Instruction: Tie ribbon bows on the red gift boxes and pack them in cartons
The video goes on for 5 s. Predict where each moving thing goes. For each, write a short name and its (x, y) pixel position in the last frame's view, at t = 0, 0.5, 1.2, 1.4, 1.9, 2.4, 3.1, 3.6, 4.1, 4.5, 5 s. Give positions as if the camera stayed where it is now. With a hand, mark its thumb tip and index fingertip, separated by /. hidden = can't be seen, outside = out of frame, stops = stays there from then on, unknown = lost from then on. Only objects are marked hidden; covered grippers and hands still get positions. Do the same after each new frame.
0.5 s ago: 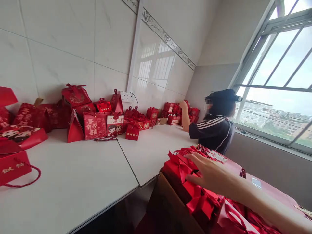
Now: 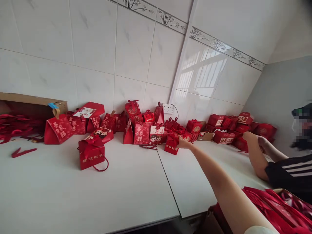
plain red gift box with gold lettering and bow: (172, 144) (131, 174) (107, 210) (116, 213) (131, 209) (144, 201) (141, 203) (140, 201) (140, 203) (140, 202) (140, 206)
right hand: (174, 147)/(175, 136) (137, 186)/(140, 151) (124, 182)/(130, 187) (131, 185)/(132, 184) (140, 210)/(144, 187) (161, 199)/(166, 205) (157, 190)/(162, 207) (165, 174)/(166, 193) (149, 177)/(156, 191) (149, 210)/(159, 233) (148, 173)/(158, 187)

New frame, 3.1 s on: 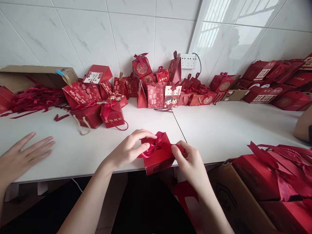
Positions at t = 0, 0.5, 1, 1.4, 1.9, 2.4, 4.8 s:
left hand: (148, 141)/(157, 139) (144, 142)/(139, 145) (146, 144)/(138, 155) stops
right hand: (173, 144)/(178, 157) (181, 131)/(182, 146) (165, 134)/(172, 144) (166, 158)/(176, 172) (163, 131)/(173, 141) (170, 142)/(176, 155) outside

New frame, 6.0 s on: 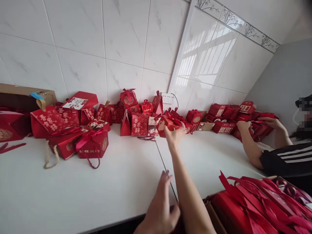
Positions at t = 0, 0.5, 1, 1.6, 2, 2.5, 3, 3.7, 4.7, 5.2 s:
orange-red patterned gift box with gold cord: (166, 126) (108, 201) (110, 193) (120, 209) (127, 213) (128, 200) (128, 201) (128, 200) outside hidden
left hand: (170, 202)/(171, 179) (86, 208)/(83, 190) (101, 196)/(97, 178) (99, 184)/(90, 200) (117, 191)/(106, 209) (110, 188)/(106, 204) (115, 187)/(108, 201) (109, 186)/(105, 198) (179, 203)/(177, 194) (166, 200)/(180, 190)
right hand: (166, 127)/(181, 123) outside/(124, 209) (119, 162)/(117, 165) (148, 172)/(152, 190) (141, 193)/(149, 210) (144, 189)/(151, 201) (146, 183)/(151, 194) (148, 214)/(145, 175) outside unknown

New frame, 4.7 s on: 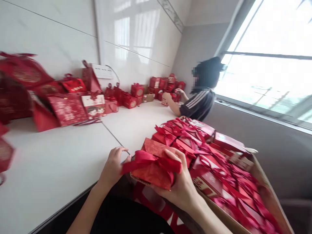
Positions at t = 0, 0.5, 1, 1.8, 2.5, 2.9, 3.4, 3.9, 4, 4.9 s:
orange-red patterned gift box with gold cord: (154, 165) (235, 149) hidden hidden hidden hidden hidden hidden hidden hidden
red double-happiness gift box with red cord: (111, 106) (111, 106) (111, 106) (111, 106) (118, 103) (80, 71) (25, 173) (90, 170) stops
left hand: (129, 157)/(128, 153) (121, 163)/(133, 150) (117, 167)/(133, 151) (135, 155)/(135, 156) (91, 153)/(91, 144) (38, 136)/(47, 135) outside (44, 192)/(43, 177) (54, 169)/(52, 155) (90, 174)/(86, 153)
right hand: (154, 187)/(166, 152) (232, 151)/(240, 145) (212, 131)/(221, 136) (106, 109)/(110, 105) (121, 101)/(126, 98) (89, 66)/(91, 59) (48, 155)/(34, 135) (104, 153)/(105, 147) (96, 164)/(97, 152) (106, 154)/(112, 160)

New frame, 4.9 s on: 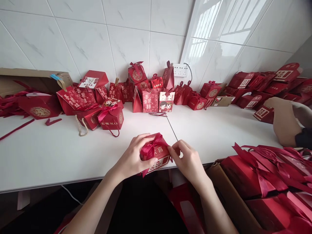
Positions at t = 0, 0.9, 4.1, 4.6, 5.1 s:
left hand: (156, 157)/(156, 138) (143, 144)/(139, 153) (139, 163)/(155, 150) unknown
right hand: (170, 147)/(174, 155) (162, 137)/(168, 146) (226, 132)/(234, 132) (192, 100)/(196, 97) (195, 100)/(207, 97)

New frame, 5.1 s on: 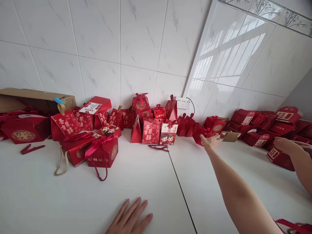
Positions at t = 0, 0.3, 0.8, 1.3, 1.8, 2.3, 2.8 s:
red gift box with round gold emblem and bow: (202, 135) (171, 139) (153, 223) outside outside outside (190, 208)
left hand: (137, 228)/(154, 215) outside/(145, 209) (127, 205)/(125, 190) (122, 214)/(120, 198) (127, 218)/outside (120, 207)/(115, 222) (151, 233)/(149, 201)
right hand: (201, 135)/(213, 133) (176, 144)/(186, 132) (178, 219)/(171, 196) (176, 199)/(185, 227) (163, 222)/outside (169, 232)/(168, 218) (210, 212)/(182, 202)

